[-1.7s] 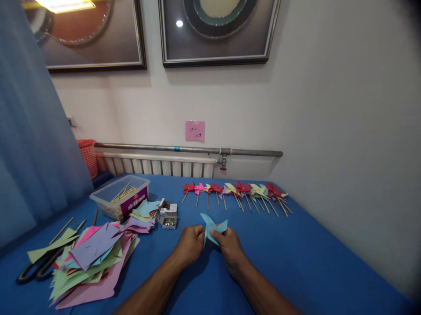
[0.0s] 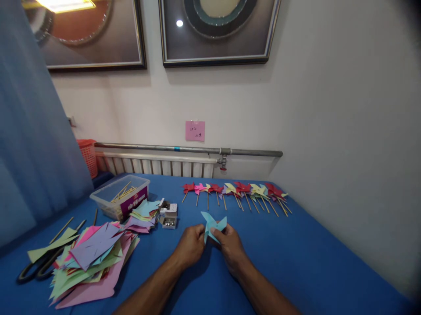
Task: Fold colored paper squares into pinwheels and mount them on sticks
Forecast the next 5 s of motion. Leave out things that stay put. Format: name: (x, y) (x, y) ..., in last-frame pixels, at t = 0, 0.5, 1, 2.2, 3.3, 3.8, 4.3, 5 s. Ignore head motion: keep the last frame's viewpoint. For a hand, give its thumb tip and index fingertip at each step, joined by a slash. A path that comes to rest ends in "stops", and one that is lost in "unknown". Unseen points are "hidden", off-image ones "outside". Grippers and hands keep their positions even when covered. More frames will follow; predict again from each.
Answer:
light blue paper pinwheel on a stick: (212, 225) (212, 225) (212, 224) (229, 217) (231, 218) (223, 211) (209, 190) (203, 186)
left hand: (209, 232)/(204, 241) (208, 232)/(203, 241) (207, 232)/(204, 241) (202, 233)/(200, 238) (198, 239)/(201, 242) (194, 234)/(197, 237) (194, 218)/(197, 220) (196, 202)/(198, 204)
right hand: (210, 227)/(212, 223) (210, 226)/(212, 223) (210, 227)/(212, 223) (228, 217)/(231, 215) (230, 216)/(233, 216) (229, 212)/(232, 215) (204, 236)/(204, 242) (204, 238)/(203, 241)

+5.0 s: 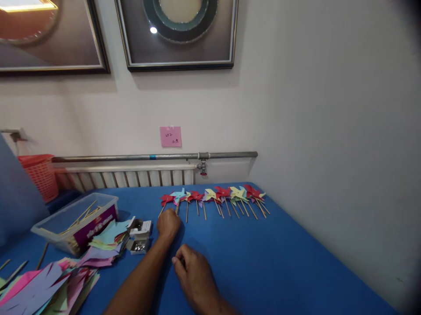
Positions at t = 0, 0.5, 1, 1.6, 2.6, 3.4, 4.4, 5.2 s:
light blue paper square: (114, 230) (114, 230) (114, 230) (114, 230) (118, 226) (96, 223) (176, 251) (181, 254)
left hand: (173, 215)/(176, 216) (175, 214)/(177, 217) (181, 219)/(180, 222) (118, 222)/(120, 225) (118, 228)/(122, 230) (110, 215)/(113, 215) (170, 237)/(170, 240) (173, 246)/(179, 248)
right hand: (177, 259)/(176, 264) (177, 259)/(176, 263) (178, 251)/(178, 262) (179, 246)/(186, 261) (179, 247)/(186, 261) (179, 245)/(185, 260) (182, 239)/(179, 237) (181, 244)/(182, 242)

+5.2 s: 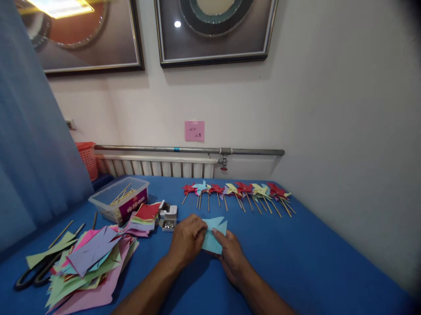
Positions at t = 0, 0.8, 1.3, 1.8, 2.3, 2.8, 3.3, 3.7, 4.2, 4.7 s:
light blue paper square: (214, 234) (214, 236) (211, 234) (208, 237) (206, 237) (208, 241) stops
left hand: (202, 228)/(208, 231) (204, 232)/(210, 233) (209, 230)/(203, 235) (208, 233)/(201, 233) (206, 234)/(201, 234) (208, 238)/(203, 238) (207, 238)/(204, 238) (210, 236)/(203, 237) stops

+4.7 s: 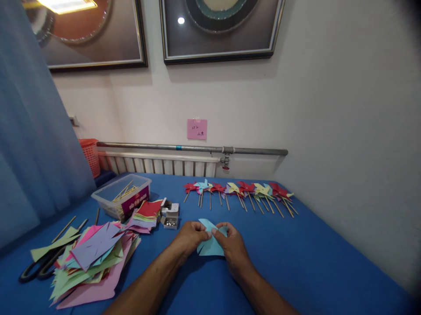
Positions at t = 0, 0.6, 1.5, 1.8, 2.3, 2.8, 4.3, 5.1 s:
light blue paper square: (210, 239) (206, 227) (207, 227) (207, 227) (209, 229) (209, 231) (212, 235) (213, 236)
left hand: (213, 234)/(206, 235) (204, 226)/(198, 225) (208, 227)/(203, 226) (209, 228)/(204, 227) (210, 229)/(205, 228) (209, 230)/(206, 228) (211, 236)/(208, 236) (213, 238)/(209, 239)
right hand: (211, 228)/(216, 228) (206, 237)/(212, 212) (208, 229)/(212, 238) (210, 228)/(213, 238) (210, 227)/(217, 215) (210, 230)/(213, 217) (211, 229)/(213, 226) (212, 229)/(215, 226)

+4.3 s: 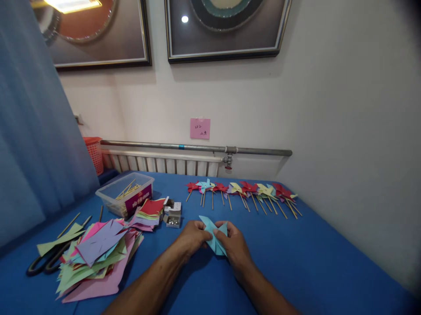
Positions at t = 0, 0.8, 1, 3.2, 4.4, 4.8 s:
left hand: (214, 236)/(211, 236) (215, 238)/(212, 238) (215, 236)/(212, 239) (216, 226)/(209, 235) (216, 227)/(205, 234) (215, 222)/(207, 233)

